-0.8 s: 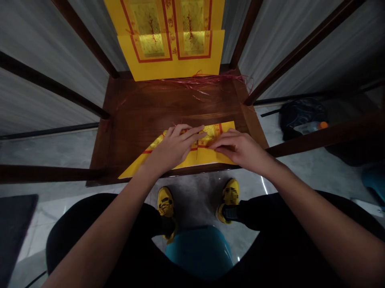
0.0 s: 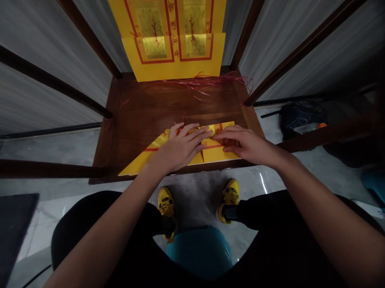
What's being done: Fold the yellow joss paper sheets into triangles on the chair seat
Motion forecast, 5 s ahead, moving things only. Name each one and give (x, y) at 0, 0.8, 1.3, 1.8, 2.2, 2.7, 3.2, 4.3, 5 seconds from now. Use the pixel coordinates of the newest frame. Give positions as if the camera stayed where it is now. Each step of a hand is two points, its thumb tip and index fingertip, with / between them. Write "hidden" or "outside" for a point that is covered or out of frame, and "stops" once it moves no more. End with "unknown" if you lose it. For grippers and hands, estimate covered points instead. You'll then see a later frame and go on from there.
left hand: (205, 146)/(213, 132) (215, 157)/(225, 142) (215, 164)/(225, 145) (214, 162)/(225, 146) (213, 162)/(224, 145) (210, 155)/(221, 138) (206, 149)/(208, 127) (155, 139)/(162, 146) (173, 145)/(186, 141)
right hand: (223, 148)/(209, 142) (221, 151)/(226, 150) (222, 150)/(230, 151) (240, 160)/(232, 151) (210, 179)/(218, 152) (211, 179)/(216, 152) (229, 177)/(224, 152) (179, 153)/(179, 145) (176, 170)/(167, 153)

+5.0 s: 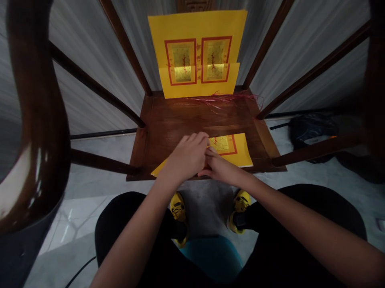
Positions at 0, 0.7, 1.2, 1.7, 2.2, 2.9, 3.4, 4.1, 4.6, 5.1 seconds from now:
left hand: (198, 150)/(207, 147) (215, 147)/(217, 136) (214, 150)/(227, 146) (229, 154)/(228, 146) (225, 158)/(231, 146) (224, 159)/(231, 150) (224, 157)/(231, 151) (226, 159)/(230, 152) (227, 157)/(231, 153) (228, 159)/(237, 153)
right hand: (197, 172)/(189, 157) (240, 141)/(239, 125) (236, 153)/(234, 151) (234, 153)/(232, 142) (236, 155)/(234, 152) (235, 158)/(235, 154) stops

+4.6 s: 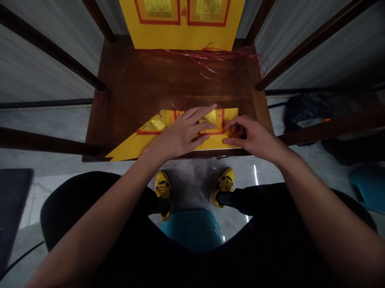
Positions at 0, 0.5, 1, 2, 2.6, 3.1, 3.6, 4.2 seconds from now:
left hand: (211, 137)/(217, 131) (212, 139)/(224, 133) (199, 143)/(227, 132) (209, 132)/(210, 112) (181, 125)/(193, 126) (138, 115)/(147, 123) (198, 119)/(207, 118) (199, 125)/(203, 110)
right hand: (221, 141)/(224, 132) (222, 141)/(224, 131) (235, 144)/(227, 130) (230, 151)/(229, 138) (202, 122)/(212, 142) (166, 142)/(163, 121) (164, 151)/(164, 134) (230, 107)/(226, 105)

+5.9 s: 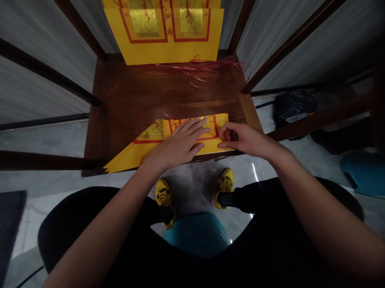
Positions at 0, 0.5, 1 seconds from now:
left hand: (203, 144)/(209, 130) (202, 145)/(217, 136) (202, 144)/(214, 136)
right hand: (216, 145)/(221, 140) (225, 150)/(222, 130) (202, 168)/(211, 132)

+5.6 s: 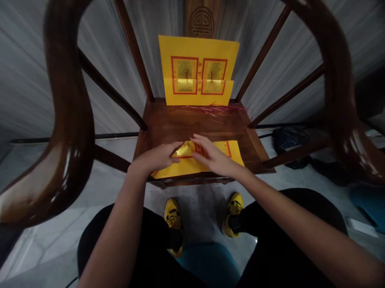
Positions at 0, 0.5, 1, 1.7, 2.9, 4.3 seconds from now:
left hand: (181, 161)/(186, 143) (176, 161)/(191, 148) (221, 148)/(235, 142) (211, 148)/(220, 140) (223, 160)/(225, 154) (216, 158)/(222, 145)
right hand: (191, 154)/(189, 138) (176, 178)/(179, 146) unknown

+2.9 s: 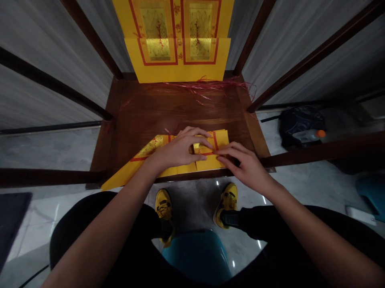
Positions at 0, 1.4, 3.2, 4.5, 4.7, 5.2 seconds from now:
left hand: (208, 159)/(211, 150) (200, 155)/(210, 138) (194, 147)/(199, 139) (185, 143)/(198, 141) (195, 147)/(199, 142) (200, 155)/(203, 141)
right hand: (220, 158)/(214, 155) (202, 184)/(209, 153) (167, 171)/(165, 152) (209, 155)/(203, 150) (205, 156)/(200, 149) (210, 156)/(202, 144)

